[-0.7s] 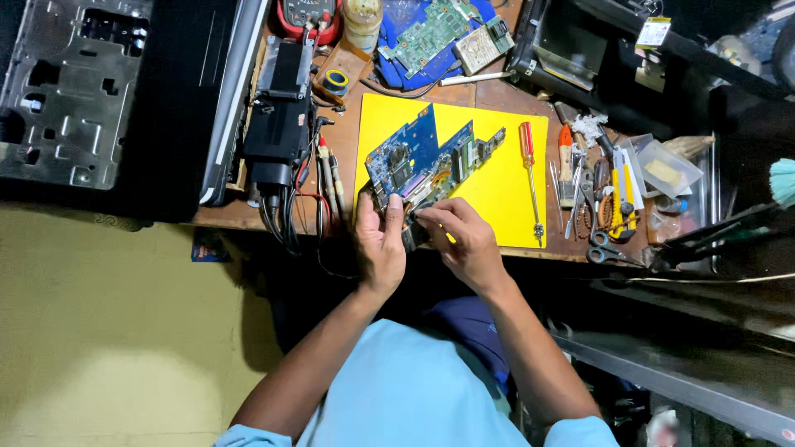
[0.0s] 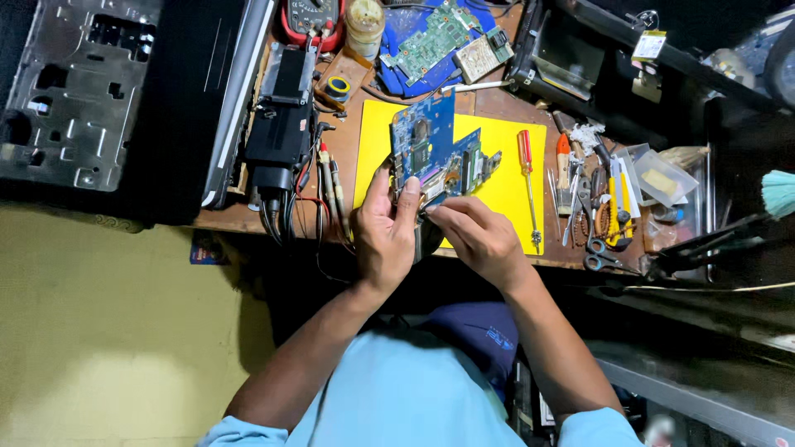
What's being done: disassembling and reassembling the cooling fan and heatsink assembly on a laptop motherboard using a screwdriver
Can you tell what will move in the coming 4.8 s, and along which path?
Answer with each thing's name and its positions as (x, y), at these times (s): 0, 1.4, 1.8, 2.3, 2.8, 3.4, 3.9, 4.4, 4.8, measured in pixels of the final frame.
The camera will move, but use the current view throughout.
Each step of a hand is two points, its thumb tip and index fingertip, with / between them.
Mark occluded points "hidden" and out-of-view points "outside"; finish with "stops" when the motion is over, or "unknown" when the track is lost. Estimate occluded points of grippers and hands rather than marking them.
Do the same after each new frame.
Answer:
blue laptop motherboard with fan and heatsink: (435, 161) (461, 170) (460, 170) (460, 170) (461, 171) (445, 178) (462, 181) (455, 179) (452, 181)
left hand: (416, 177)/(412, 157) (433, 172)/(434, 142) (437, 174)/(432, 143) (435, 173)/(433, 142) (438, 178)/(429, 147) (396, 157)/(393, 128) (431, 218)/(406, 155) (435, 213)/(383, 160) (413, 224)/(398, 185)
right hand: (438, 217)/(427, 214) (445, 218)/(442, 215) (447, 217)/(444, 214) (452, 219)/(447, 218) (447, 220)/(443, 221) (517, 189)/(546, 165) (495, 204)/(557, 158) (495, 200)/(549, 155) (503, 189)/(548, 152)

